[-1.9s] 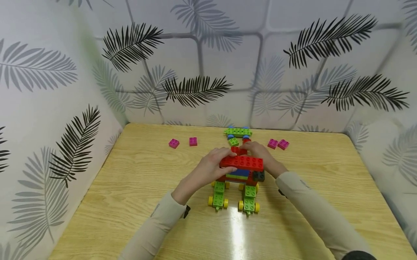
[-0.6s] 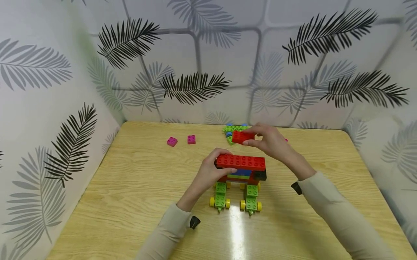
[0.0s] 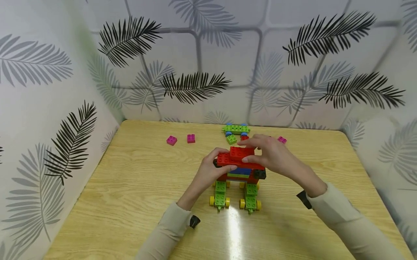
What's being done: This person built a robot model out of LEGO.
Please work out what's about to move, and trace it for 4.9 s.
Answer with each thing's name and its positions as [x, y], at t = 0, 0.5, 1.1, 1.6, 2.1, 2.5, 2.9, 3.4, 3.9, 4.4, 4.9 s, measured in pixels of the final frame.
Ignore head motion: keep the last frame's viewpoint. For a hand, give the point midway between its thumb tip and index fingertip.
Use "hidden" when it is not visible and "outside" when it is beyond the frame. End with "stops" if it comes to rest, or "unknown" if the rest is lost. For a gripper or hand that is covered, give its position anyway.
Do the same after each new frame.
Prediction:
left hand: [233, 156] [233, 156] [233, 156] [233, 157] [233, 157] [234, 157] [234, 157] [233, 158] [230, 154] [183, 134] [180, 138]

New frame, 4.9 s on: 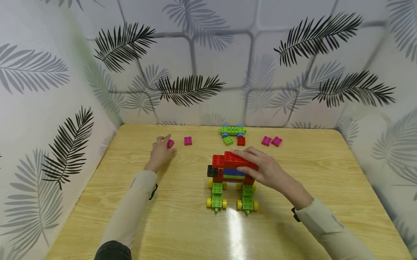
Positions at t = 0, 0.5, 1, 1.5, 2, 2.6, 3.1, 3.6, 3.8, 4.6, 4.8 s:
pink square brick: [170, 144] [172, 151] [190, 147] [208, 154] [211, 157] stops
left hand: [177, 141] [180, 149] [197, 145] [215, 154] [217, 156] [218, 159] [218, 159] [219, 159] [218, 156] [193, 137] [194, 138]

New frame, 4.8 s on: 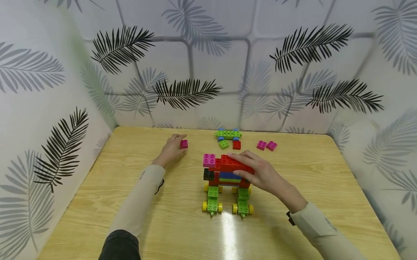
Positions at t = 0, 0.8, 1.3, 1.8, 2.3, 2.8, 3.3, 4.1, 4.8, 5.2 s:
pink square brick: [184, 144] [188, 148] [196, 146] [199, 148] [202, 154] [203, 156] stops
left hand: [190, 141] [195, 146] [201, 144] [204, 147] [206, 154] [207, 155] [209, 158] stops

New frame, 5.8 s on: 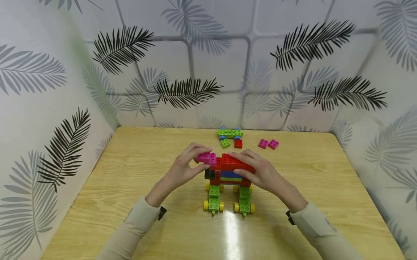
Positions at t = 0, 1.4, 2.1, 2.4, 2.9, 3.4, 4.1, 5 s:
pink square brick: [273, 144] [273, 144] [273, 144] [273, 145] [275, 148] [260, 146] [254, 161] [252, 162]
left hand: [211, 157] [225, 159] stops
right hand: [232, 161] [239, 149] [266, 142] [266, 144] [267, 149] [255, 146] [248, 163] [247, 165]

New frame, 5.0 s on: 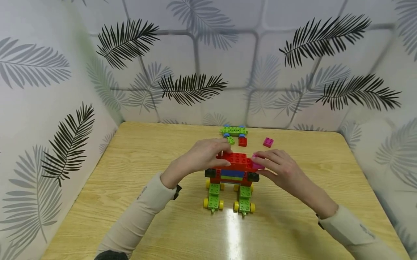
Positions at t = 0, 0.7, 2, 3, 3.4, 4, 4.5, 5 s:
pink square brick: [268, 142] [268, 142] [267, 144] [269, 142] [267, 154] [266, 159] stops
right hand: [253, 164] [260, 147] [262, 143] [265, 142] [261, 154] [259, 160] stops

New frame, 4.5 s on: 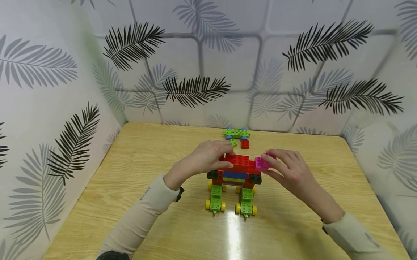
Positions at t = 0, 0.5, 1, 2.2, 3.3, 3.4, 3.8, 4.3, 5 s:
small red square brick: [245, 144] [245, 144] [245, 144] [245, 144] [245, 144] [246, 144] [247, 147] [253, 139] [240, 152]
left hand: [232, 161] [232, 161] [232, 161] [218, 155] [220, 162] stops
right hand: [260, 163] [260, 162] [260, 163] [272, 133] [243, 145] [243, 145] [243, 148] [248, 138] [236, 149]

